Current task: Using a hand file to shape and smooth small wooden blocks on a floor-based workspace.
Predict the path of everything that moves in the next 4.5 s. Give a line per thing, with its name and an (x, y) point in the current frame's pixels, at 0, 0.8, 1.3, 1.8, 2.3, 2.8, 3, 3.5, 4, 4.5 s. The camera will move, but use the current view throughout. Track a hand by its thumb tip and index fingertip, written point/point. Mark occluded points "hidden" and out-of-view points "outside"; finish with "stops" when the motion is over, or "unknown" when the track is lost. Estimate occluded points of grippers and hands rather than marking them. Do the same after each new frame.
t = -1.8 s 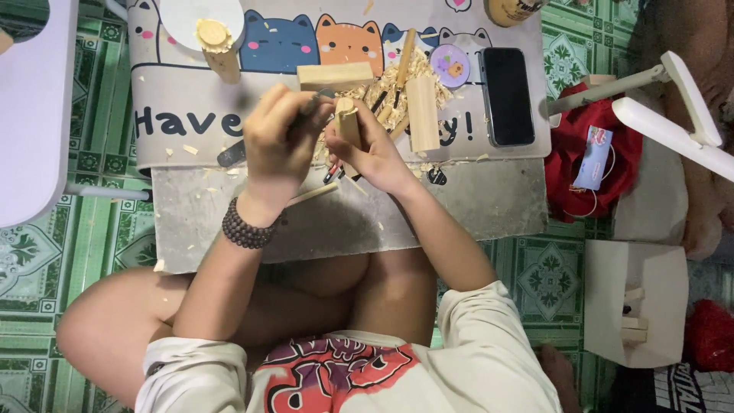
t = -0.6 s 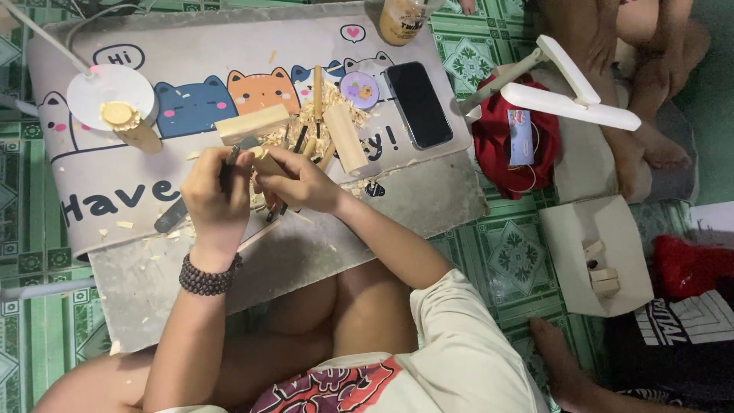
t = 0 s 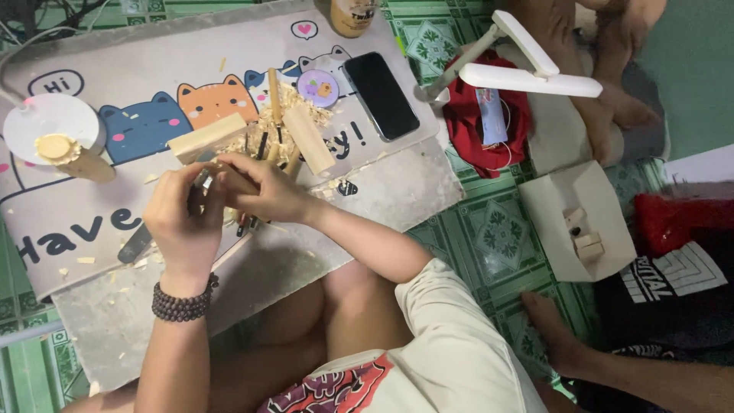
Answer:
wooden block with a carved round tip: (235, 180) (231, 177) (231, 169) (230, 170) (248, 152) (239, 151) (238, 154) (235, 160) stops
dark-handled carving knife: (200, 192) (202, 186) (210, 194) (209, 195) (176, 192) (207, 175) (209, 178) (210, 174) (212, 172) (222, 179)
left hand: (220, 170)/(210, 167) (200, 190)/(204, 168) (205, 187)/(206, 167) (202, 187)/(204, 167) (188, 185)/(184, 169) (203, 179)/(211, 179) (210, 179)/(217, 179) (212, 184)/(212, 170) (214, 188)/(212, 171) (227, 185)/(222, 165)
right hand: (226, 194)/(212, 161) (218, 199)/(212, 159) (217, 187)/(218, 145) (228, 190)/(221, 143) (234, 164)/(245, 127) (244, 151)/(234, 151) (233, 166)/(232, 152) (229, 174)/(217, 142) stops

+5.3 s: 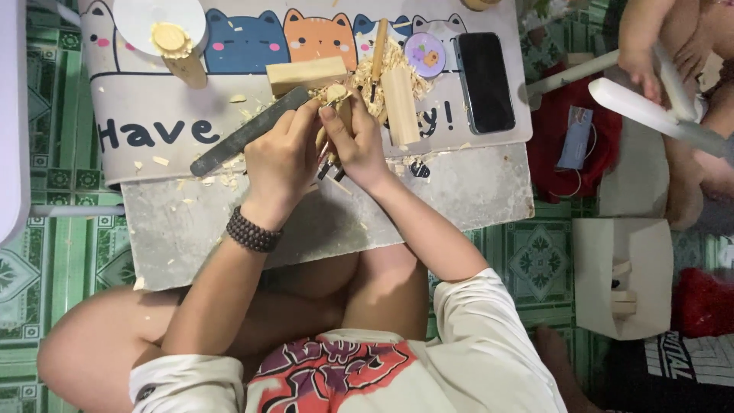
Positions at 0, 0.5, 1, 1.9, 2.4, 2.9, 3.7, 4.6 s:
left hand: (318, 119)/(322, 103) (322, 119)/(320, 105) (328, 141)/(325, 115) (308, 119)/(313, 99) (316, 134)/(319, 109) (310, 127)/(313, 97) (315, 132)/(319, 87) (310, 139)/(326, 92)
right hand: (329, 111)/(326, 95) (323, 114)/(325, 106) (325, 112)/(323, 102) (321, 113)/(323, 87) (315, 111)/(318, 134) (322, 116)/(318, 94) (316, 111)/(316, 92) (322, 127)/(330, 124)

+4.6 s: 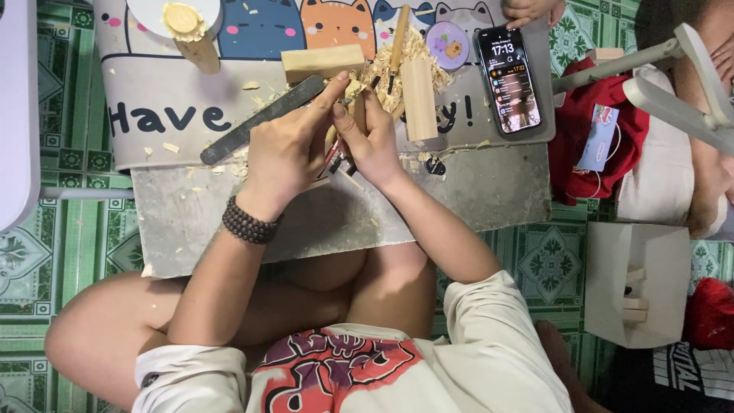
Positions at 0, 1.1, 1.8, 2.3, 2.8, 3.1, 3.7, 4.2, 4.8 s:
wooden block with a carved round tip: (357, 106) (341, 132) (337, 127) (340, 132) (341, 136) (335, 137) (327, 141) stops
dark-handled carving knife: (331, 119) (310, 124) (306, 121) (311, 121) (311, 123) (305, 125) (296, 124) (293, 127) (296, 121)
black smartphone: (508, 80) (497, 72) (516, 87) (501, 89) (505, 79) (510, 74) (512, 80) (516, 75) (525, 75)
left hand: (323, 124)/(343, 75) (344, 136)/(343, 107) (347, 128)/(337, 109) (344, 132)/(338, 111) (344, 136)/(340, 117) (339, 137)/(336, 112) (339, 136)/(323, 123) (331, 141)/(322, 116) (331, 136)/(320, 111)
right hand: (337, 112)/(344, 109) (476, 84)/(528, 43) (540, 6)/(558, 6) (482, 102)/(537, 40) (484, 91)/(538, 34) (514, 83)/(543, 58) (538, 125)/(545, 116) (511, 103)/(538, 73) (499, 121)/(559, 84)

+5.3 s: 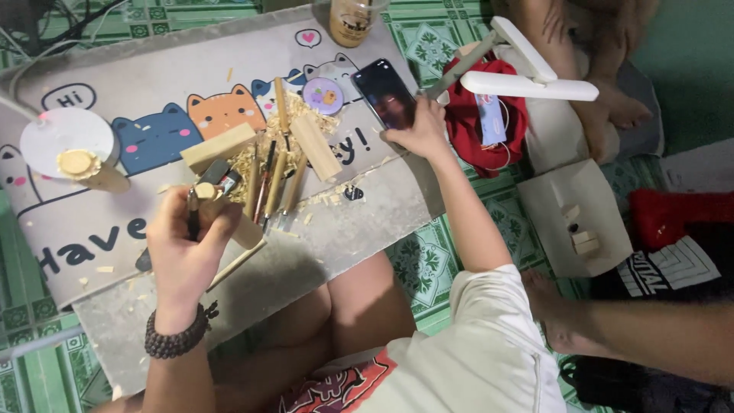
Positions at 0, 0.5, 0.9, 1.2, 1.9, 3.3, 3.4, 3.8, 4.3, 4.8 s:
wooden block with a carved round tip: (227, 218) (236, 218) (234, 201) (225, 196) (247, 178) (250, 180) (250, 180) (249, 179) (253, 177) (257, 177)
dark-handled carving knife: (193, 216) (202, 214) (210, 206) (203, 206) (230, 188) (236, 185) stops
left hand: (236, 209)/(217, 198) (239, 212)/(218, 210) (248, 203)/(227, 188) (245, 193)/(226, 191) (232, 199)/(230, 182) (230, 202)/(230, 171) (230, 202)/(231, 172) (239, 202)/(243, 180) (240, 204)/(240, 178) (238, 206)/(238, 176)
right hand: (388, 135)/(413, 101) (373, 115)/(393, 63) (368, 107)/(388, 57) (252, 237)/(213, 165) (254, 204)/(224, 162) (235, 190)/(238, 177) (233, 191)/(238, 178) (233, 187)/(234, 177) (239, 189)/(233, 163) (239, 188)/(239, 165)

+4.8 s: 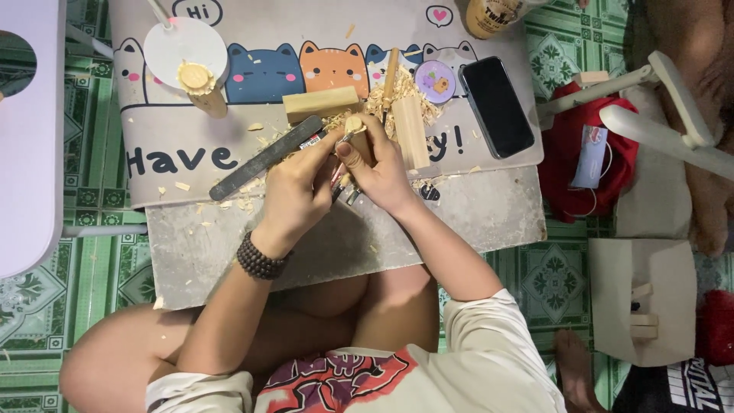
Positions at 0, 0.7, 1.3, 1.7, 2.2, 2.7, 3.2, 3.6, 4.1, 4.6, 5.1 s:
wooden block with a carved round tip: (358, 140) (355, 138) (350, 143) (339, 146) (352, 130) stops
dark-handled carving knife: (342, 141) (338, 139) (328, 137) (321, 135) (334, 141) (330, 132) (330, 132) (336, 135) (334, 135) stops
left hand: (331, 161)/(343, 132) (326, 158)/(340, 131) (317, 162)/(332, 126) (317, 150)/(326, 126) (330, 159)/(337, 132) (324, 154)/(335, 125) (322, 154)/(332, 126) (327, 159)/(336, 128) (318, 157)/(333, 124) (317, 156)/(330, 123) (326, 156)/(337, 130)
right hand: (339, 145)/(345, 122) (334, 144)/(343, 127) (329, 139)/(338, 142) (318, 147)/(326, 140) (342, 137)/(341, 110) (330, 138)/(338, 114) (331, 136)/(341, 116) (331, 139)/(334, 117) (330, 136)/(337, 134) (328, 132)/(335, 129) (328, 133)/(328, 117)

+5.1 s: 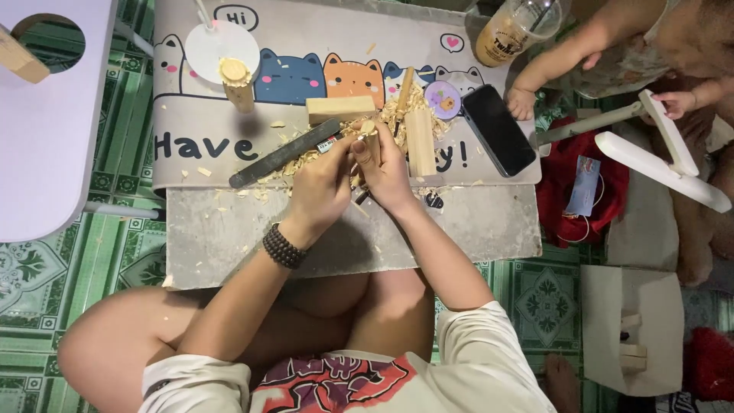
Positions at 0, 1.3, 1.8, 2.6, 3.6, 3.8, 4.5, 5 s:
wooden block with a carved round tip: (370, 141) (354, 154) (364, 144) (347, 155) (358, 151) (363, 145) (368, 146) (359, 151)
dark-handled carving knife: (353, 143) (306, 149) (334, 146) (329, 151) (299, 135) (318, 146) (341, 146) (331, 149)
left hand: (349, 162)/(361, 139) (327, 136)/(333, 139) (353, 156)/(340, 135) (325, 142)/(340, 139) (322, 133)/(324, 132) (330, 140)/(331, 139) (346, 162)/(340, 158) (335, 153)/(335, 154)
right hand: (354, 141)/(353, 127) (341, 165)/(341, 132) (349, 163)/(354, 125) (328, 165)/(342, 126) (352, 160)/(354, 133) (357, 152)/(359, 127) (353, 154)/(361, 125) (342, 146)/(347, 153)

